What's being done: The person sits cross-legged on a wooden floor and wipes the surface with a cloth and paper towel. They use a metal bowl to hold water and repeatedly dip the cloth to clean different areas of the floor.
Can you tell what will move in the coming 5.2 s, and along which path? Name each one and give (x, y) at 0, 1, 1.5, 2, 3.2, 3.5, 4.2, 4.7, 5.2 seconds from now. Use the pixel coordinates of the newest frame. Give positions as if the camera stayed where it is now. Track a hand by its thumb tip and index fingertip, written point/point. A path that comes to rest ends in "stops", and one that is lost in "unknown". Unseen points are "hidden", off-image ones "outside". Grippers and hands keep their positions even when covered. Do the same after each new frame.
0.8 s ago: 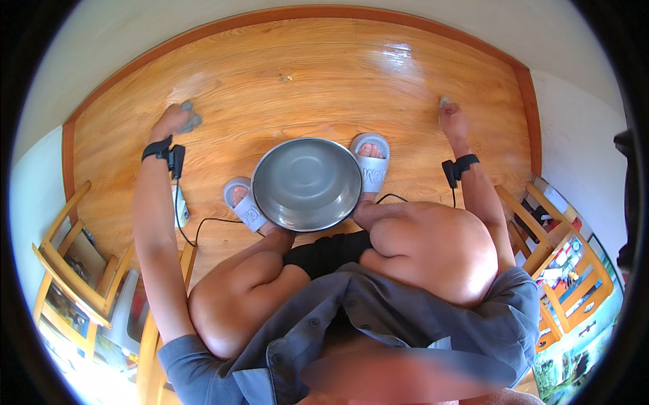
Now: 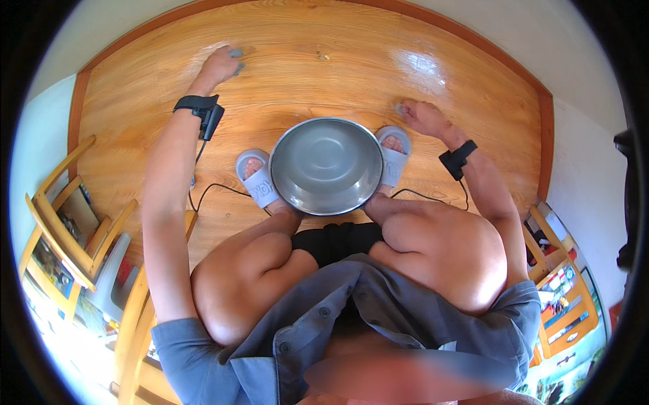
gray cloth: (236, 61) (278, 84) (244, 73) (226, 73) (227, 73) (229, 73) (234, 69) (242, 63) (240, 79)
crumpled paper towel: (401, 108) (406, 59) (483, 68) (394, 27) (450, 49) (436, 48) (400, 32) (304, 42) (312, 33)
left hand: (237, 60)/(237, 56) (276, 85)/(286, 75) (240, 77)/(245, 69) (220, 75)/(221, 67) (220, 75)/(220, 66) (222, 74)/(222, 67) (231, 73)/(237, 70) (236, 67)/(236, 60) (234, 84)/(233, 76)
right hand: (405, 115)/(407, 112) (407, 65)/(416, 65) (481, 67)/(482, 71) (402, 31)/(402, 31) (449, 53)/(453, 54) (437, 53)/(442, 52) (406, 34)/(401, 31) (314, 39)/(309, 36) (323, 30)/(317, 29)

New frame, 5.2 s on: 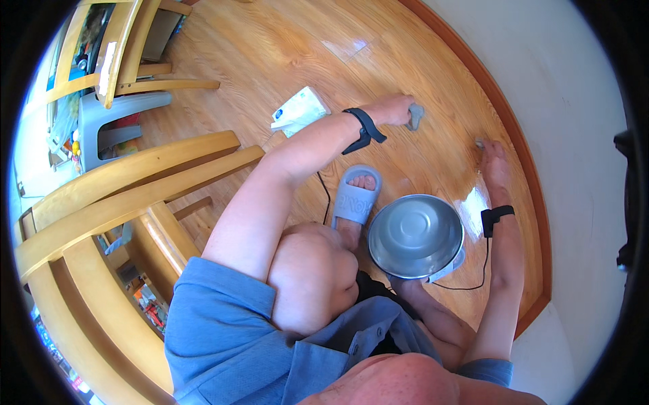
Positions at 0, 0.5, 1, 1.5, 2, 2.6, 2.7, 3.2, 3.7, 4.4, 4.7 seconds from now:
gray cloth: (415, 116) (406, 106) (435, 170) (428, 179) stops
crumpled paper towel: (480, 144) (493, 160) (483, 148) (456, 130) (324, 38) (255, 84) (257, 84) (354, 67) (240, 71) (375, 65) (240, 55)
left hand: (408, 114)/(411, 107) (407, 108)/(401, 107) (433, 169)/(436, 159) (459, 128)/(456, 130) (325, 40)/(323, 36) (252, 83)/(254, 82) (255, 84)/(257, 83) (346, 67)/(347, 64) (238, 75)/(238, 75) (365, 64)/(366, 64) (242, 57)/(242, 57)
right hand: (488, 151)/(484, 145) (498, 161)/(497, 155) (489, 146)/(485, 140) (463, 130)/(459, 127) (440, 147)/(439, 147) (448, 158)/(447, 159) (449, 155)/(447, 156) (452, 162)/(451, 162) (477, 178)/(475, 177) (489, 201)/(487, 200) (504, 217)/(501, 219)

